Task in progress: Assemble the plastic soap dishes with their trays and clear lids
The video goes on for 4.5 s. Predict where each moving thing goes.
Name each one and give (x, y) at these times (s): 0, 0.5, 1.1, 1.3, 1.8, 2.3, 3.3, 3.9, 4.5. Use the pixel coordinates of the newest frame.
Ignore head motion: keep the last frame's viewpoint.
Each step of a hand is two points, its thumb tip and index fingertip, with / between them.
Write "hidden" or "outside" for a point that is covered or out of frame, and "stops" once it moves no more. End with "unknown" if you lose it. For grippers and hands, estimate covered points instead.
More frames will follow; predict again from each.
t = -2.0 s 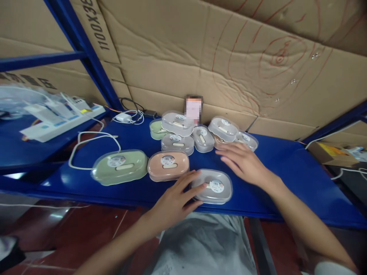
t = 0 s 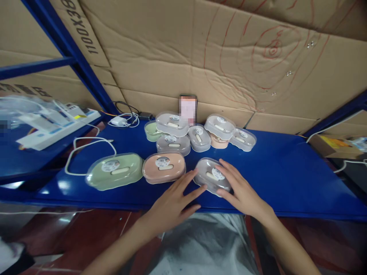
clear lid with sticker: (213, 174) (239, 168) (269, 177) stops
grey slotted soap dish: (213, 179) (216, 184) (221, 179) (232, 165) (232, 155) (231, 155) (282, 157) stops
cream tray: hidden (216, 185) (224, 194) (236, 177) (235, 166) (231, 164) (230, 168) stops
clear lid with sticker: (243, 137) (243, 137) (247, 136) (256, 136) (279, 139) stops
grey slotted soap dish: (243, 141) (243, 141) (245, 139) (243, 141) (240, 139) (246, 136) hidden (261, 140) (262, 142)
grey slotted soap dish: (220, 128) (220, 128) (220, 128) (220, 128) (220, 128) (220, 128) (226, 128) (234, 132) (237, 132)
clear lid with sticker: (221, 125) (221, 125) (221, 125) (221, 125) (221, 125) (221, 125) (232, 120) hidden hidden
left hand: (197, 204)/(207, 188) (198, 205)/(209, 194) (218, 191)/(212, 188) (223, 172)/(229, 169) (227, 180)/(230, 172) (228, 179)/(230, 171) (224, 178)/(227, 176) stops
right hand: (218, 194)/(216, 168) (242, 184)/(242, 165) (246, 138)/(245, 132) (258, 137)/(254, 133) (244, 141)/(240, 139) (231, 166)/(225, 154) (234, 128)/(234, 117) (230, 136)/(230, 129) (232, 133)/(231, 123)

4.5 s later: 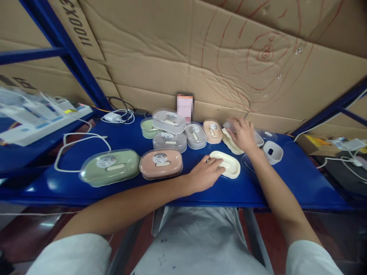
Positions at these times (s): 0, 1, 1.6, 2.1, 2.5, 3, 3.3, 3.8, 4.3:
cream tray: (225, 164) (225, 165) (225, 165) (228, 166) (227, 168) (237, 168) stops
grey slotted soap dish: (196, 137) (196, 137) (196, 137) (200, 139) (198, 147) (201, 144) (219, 135) (222, 138) (222, 138)
cream tray: hidden hidden hidden hidden (197, 149) (196, 161) (196, 161) (208, 154) (209, 159)
clear lid with sticker: (161, 161) (161, 161) (161, 161) (161, 161) (161, 161) (161, 161) (161, 161) (179, 159) (178, 163)
peach slotted soap dish: (161, 165) (161, 165) (161, 165) (161, 165) (161, 165) (161, 165) (161, 165) (179, 172) (181, 168)
left hand: (218, 173)/(222, 171) (218, 174)/(221, 171) (218, 174)/(221, 171) (218, 174)/(220, 171) (219, 175)/(223, 172) (227, 191)/(227, 189) (185, 175)/(192, 163) (174, 168)/(180, 159) (180, 180)/(182, 179)
right hand: (227, 130)/(226, 121) (214, 144)/(209, 136) (216, 138)/(210, 130) (202, 149)/(198, 133) (209, 143)/(201, 142) (200, 156)/(194, 147) (222, 147)/(215, 137) (189, 184)/(177, 173) (188, 186)/(178, 178)

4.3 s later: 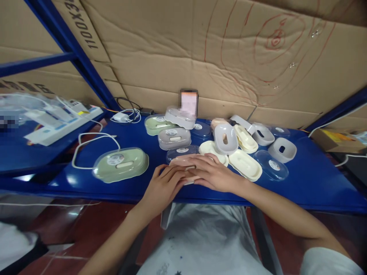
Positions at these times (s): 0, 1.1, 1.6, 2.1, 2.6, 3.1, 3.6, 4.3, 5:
peach slotted soap dish: (186, 167) (246, 136) stops
cream tray: (189, 179) (195, 191) stops
clear lid with sticker: (180, 116) (178, 117) (188, 114) (205, 115) stops
grey slotted soap dish: (180, 119) (179, 121) (191, 130) (195, 128) (200, 126) (205, 126) stops
grey slotted soap dish: (174, 139) (174, 139) (177, 138) (179, 138) (181, 137) (179, 141) (180, 138) (183, 140) (183, 140)
left hand: (185, 178)/(187, 177) (186, 161)/(188, 152) (183, 136)/(183, 123) (189, 133)/(190, 124) (185, 138)/(183, 128) (180, 125)/(178, 122) (162, 125)/(167, 115) (162, 126)/(162, 115) (162, 128)/(167, 121)
right hand: (193, 184)/(183, 176) (188, 119)/(185, 116) (197, 111)/(194, 111) (200, 137)/(194, 129) (203, 131)/(202, 126) (187, 142)/(180, 138) (183, 143)/(184, 140) (159, 193)/(156, 178) (160, 190)/(160, 180)

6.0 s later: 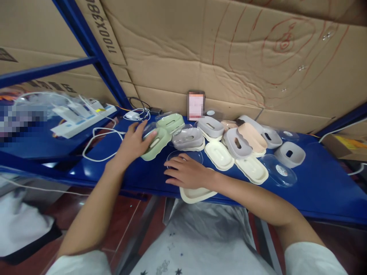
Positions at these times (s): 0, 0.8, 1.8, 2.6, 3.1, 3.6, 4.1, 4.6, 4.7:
grey slotted soap dish: (237, 143) (237, 143) (237, 143) (237, 143) (237, 143) (237, 143) (237, 144) (218, 174) (215, 180)
cream tray: (198, 189) (198, 189) (198, 189) (198, 189) (189, 176) (212, 185) (212, 186) (210, 187) (213, 189)
green slotted soap dish: (141, 150) (159, 141) (160, 138) (154, 145) stops
clear lid with sticker: (137, 146) (151, 137) (145, 142) (136, 140) stops
cream tray: hidden hidden (169, 136) (178, 137) (169, 141) stops
right hand: (165, 184)/(166, 175) (165, 183)/(166, 176) (167, 165)/(161, 151) (176, 143)/(181, 135) (247, 182)/(241, 170) (219, 201)/(213, 187) (239, 163)/(243, 153) (236, 193)/(228, 183) (232, 200)/(226, 189)

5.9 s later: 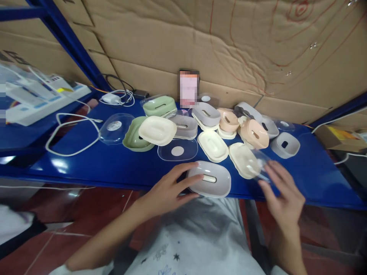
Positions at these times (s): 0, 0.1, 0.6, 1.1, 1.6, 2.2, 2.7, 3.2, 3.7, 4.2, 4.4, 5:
clear lid with sticker: (256, 164) (226, 173) (208, 176) (218, 178) (295, 169) (298, 167) (320, 175) (317, 160) stops
grey slotted soap dish: (286, 145) (286, 145) (286, 145) (286, 145) (286, 145) (286, 145) (286, 145) (286, 145) (286, 145) (285, 143) (282, 147) (232, 166)
cream tray: (245, 160) (245, 160) (245, 160) (245, 160) (245, 160) (245, 160) (245, 160) (245, 160) (227, 174) (216, 181) stops
grey slotted soap dish: (209, 179) (210, 179) (206, 178) (217, 179) (293, 170) (295, 169) (317, 177) (315, 162) stops
clear lid with sticker: (178, 150) (178, 150) (178, 150) (178, 150) (183, 155) (195, 162) (197, 167) (194, 167) (175, 152) stops
cream tray: (209, 181) (209, 181) (205, 180) (216, 180) (293, 171) (294, 169) (316, 178) (314, 163) stops
left hand: (197, 193)/(203, 177) (197, 193)/(203, 175) (196, 194)/(200, 174) (195, 192)/(199, 173) (183, 175)/(195, 171) (184, 172)/(184, 160) (186, 178)/(192, 168) (184, 178)/(189, 168) (183, 178)/(191, 173) (202, 194)/(208, 186) (199, 194)/(202, 190) (199, 193)/(208, 180)
right hand: (260, 182)/(265, 168) (238, 189)/(240, 175) (215, 196)/(213, 183) (227, 195)/(232, 177) (288, 183)/(308, 169) (201, 195)/(199, 171) (302, 184)/(309, 176) (271, 160)/(272, 150) (238, 185)/(229, 177) (269, 147)/(276, 140) (281, 153)/(281, 145) (238, 185)/(234, 172)

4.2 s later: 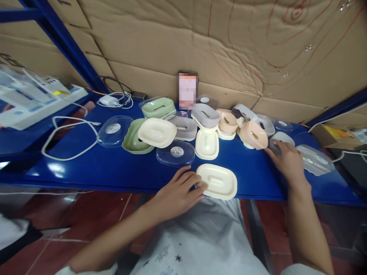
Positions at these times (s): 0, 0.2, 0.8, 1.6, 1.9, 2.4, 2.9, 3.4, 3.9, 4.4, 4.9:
grey slotted soap dish: (282, 142) (280, 147) (232, 166) (212, 176) (214, 173) (214, 173) (213, 174) (209, 172) (211, 173) stops
cream tray: (217, 182) (215, 184) (214, 183) (211, 178) (213, 175) stops
clear lid with sticker: (175, 153) (175, 153) (175, 153) (176, 153) (169, 169) (172, 160) (212, 169) (208, 169) (209, 170) stops
left hand: (203, 196)/(209, 187) (200, 195)/(203, 191) (200, 195)/(209, 181) (179, 179)/(185, 165) (164, 190)/(173, 179) (168, 175)/(173, 171) (205, 185)/(212, 175) (199, 185)/(203, 170) (199, 184)/(206, 174) (199, 182)/(205, 168) (201, 182)/(209, 170)
right hand: (267, 147)/(274, 139) (279, 153)/(279, 145) (238, 185)/(234, 172) (220, 195)/(214, 186) (223, 192)/(219, 180) (222, 191)/(228, 169) (223, 189)/(225, 170) (220, 191)/(219, 174) (224, 190)/(221, 179) (222, 187)/(222, 171) (222, 188)/(225, 173)

